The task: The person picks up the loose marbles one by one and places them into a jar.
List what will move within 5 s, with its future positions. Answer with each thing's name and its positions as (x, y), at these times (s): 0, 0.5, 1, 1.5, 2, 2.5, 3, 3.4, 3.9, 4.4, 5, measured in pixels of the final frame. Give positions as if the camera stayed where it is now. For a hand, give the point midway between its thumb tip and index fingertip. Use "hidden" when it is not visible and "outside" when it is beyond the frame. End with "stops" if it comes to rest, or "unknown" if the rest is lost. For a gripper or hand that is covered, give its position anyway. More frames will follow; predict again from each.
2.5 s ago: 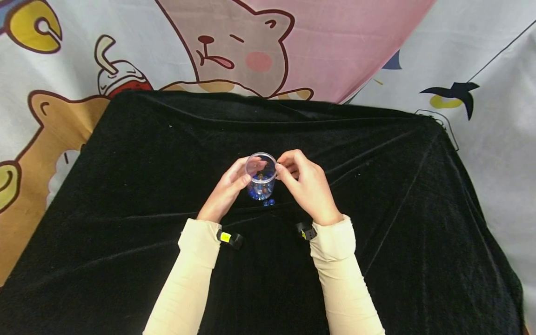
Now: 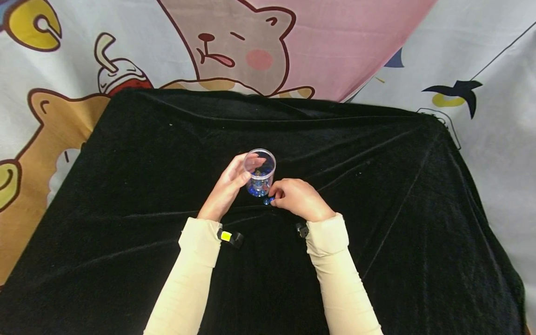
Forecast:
blue glass marble: (271, 200) (271, 200) (275, 192) (279, 178) (284, 164) (284, 157) (276, 160) (272, 162) hidden hidden hidden
right hand: (277, 199) (276, 200) (280, 192) (284, 178) (288, 163) (287, 156) (279, 159) (276, 162) (276, 163) (277, 162) (281, 161)

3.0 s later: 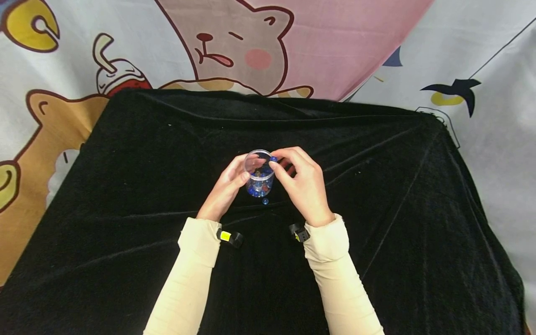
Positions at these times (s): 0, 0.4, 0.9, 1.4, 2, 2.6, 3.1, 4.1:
right hand: (277, 159) (275, 162) (275, 162) (275, 162) (280, 161) (279, 171) (275, 181) (273, 196)

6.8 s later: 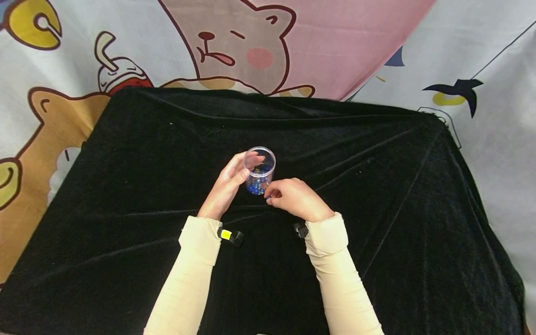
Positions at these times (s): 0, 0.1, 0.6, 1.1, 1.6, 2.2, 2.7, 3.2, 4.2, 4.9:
dark blue-green glass marble: (269, 198) (270, 196) (276, 183) (279, 170) (283, 160) (271, 165) (269, 166) hidden hidden hidden
right hand: (273, 199) (274, 198) (281, 184) (283, 170) (286, 160) (273, 165) (271, 168) (271, 168) (271, 168) (276, 162)

